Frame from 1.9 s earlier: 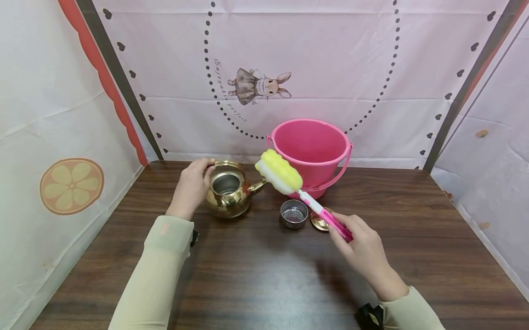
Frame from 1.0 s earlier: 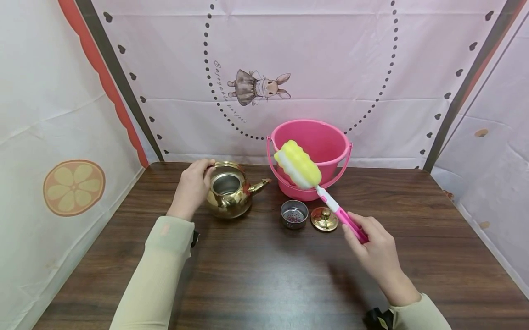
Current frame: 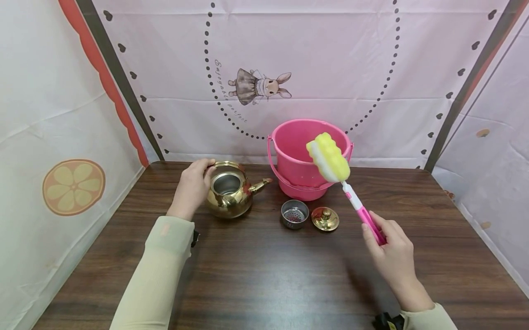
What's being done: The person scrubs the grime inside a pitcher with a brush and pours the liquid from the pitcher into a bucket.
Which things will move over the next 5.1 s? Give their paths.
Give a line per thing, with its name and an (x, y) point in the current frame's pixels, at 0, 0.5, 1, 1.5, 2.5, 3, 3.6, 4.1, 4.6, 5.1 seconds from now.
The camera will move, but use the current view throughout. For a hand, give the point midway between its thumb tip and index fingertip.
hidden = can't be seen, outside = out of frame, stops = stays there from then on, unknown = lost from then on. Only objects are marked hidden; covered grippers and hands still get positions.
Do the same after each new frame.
yellow sponge brush with pink handle: (345, 187) (369, 186) (384, 195) (389, 198) (384, 209) (377, 217) (372, 221) (372, 227) stops
right hand: (354, 219) (370, 220) (381, 226) (388, 228) (387, 235) (384, 240) (379, 247) (376, 253) stops

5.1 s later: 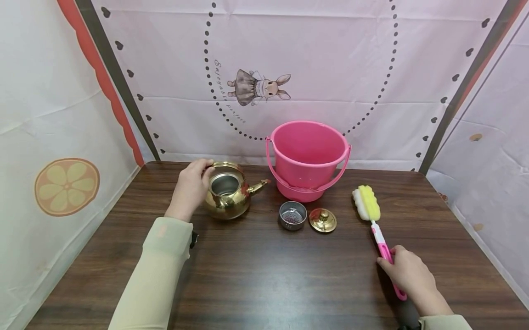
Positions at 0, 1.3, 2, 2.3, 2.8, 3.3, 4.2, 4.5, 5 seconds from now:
right hand: (372, 254) (357, 230) (345, 222) (342, 219) (336, 215) (328, 213) (314, 210) (309, 209) (301, 208)

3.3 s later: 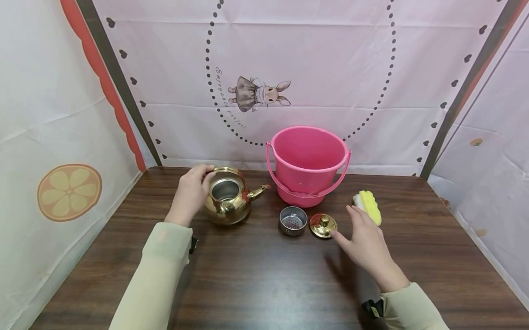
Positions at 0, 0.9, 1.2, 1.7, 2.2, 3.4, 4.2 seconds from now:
right hand: (328, 218) (314, 215) (309, 214) (301, 213) (295, 212) (277, 210) (265, 203)

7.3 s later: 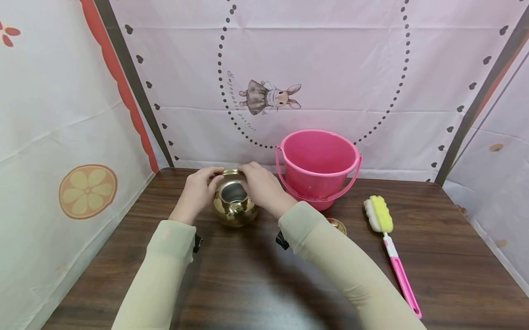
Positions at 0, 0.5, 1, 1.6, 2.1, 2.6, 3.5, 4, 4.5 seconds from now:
gold metal teapot pitcher: (235, 202) (235, 201) (236, 201) (233, 197) (229, 189) (230, 175) (268, 145) (295, 136) (311, 131)
left hand: (214, 172) (214, 173) (213, 174) (210, 171) (203, 158) (205, 137) (246, 104) (274, 100) (291, 109)
right hand: (229, 175) (231, 175) (232, 177) (230, 174) (226, 161) (229, 141) (272, 109) (300, 103) (316, 112)

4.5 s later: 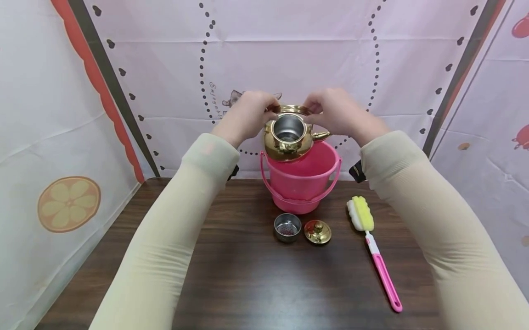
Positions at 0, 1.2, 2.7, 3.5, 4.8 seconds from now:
gold metal teapot pitcher: (288, 137) (292, 131) (292, 124) (296, 116) (297, 112)
left hand: (269, 117) (272, 156) (268, 160) (269, 159) (272, 157)
right hand: (292, 119) (293, 157) (293, 165) (296, 161) (297, 159)

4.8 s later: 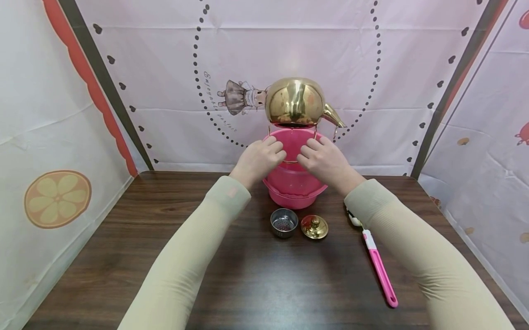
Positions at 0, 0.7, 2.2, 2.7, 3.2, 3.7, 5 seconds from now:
gold metal teapot pitcher: (295, 105) (296, 103) (295, 108) (294, 102) (292, 106) (291, 121) (292, 138)
left hand: (269, 152) (269, 151) (266, 152) (267, 152) (267, 150) (264, 146) (270, 114)
right hand: (294, 154) (293, 153) (293, 155) (294, 153) (298, 149) (292, 145) (295, 120)

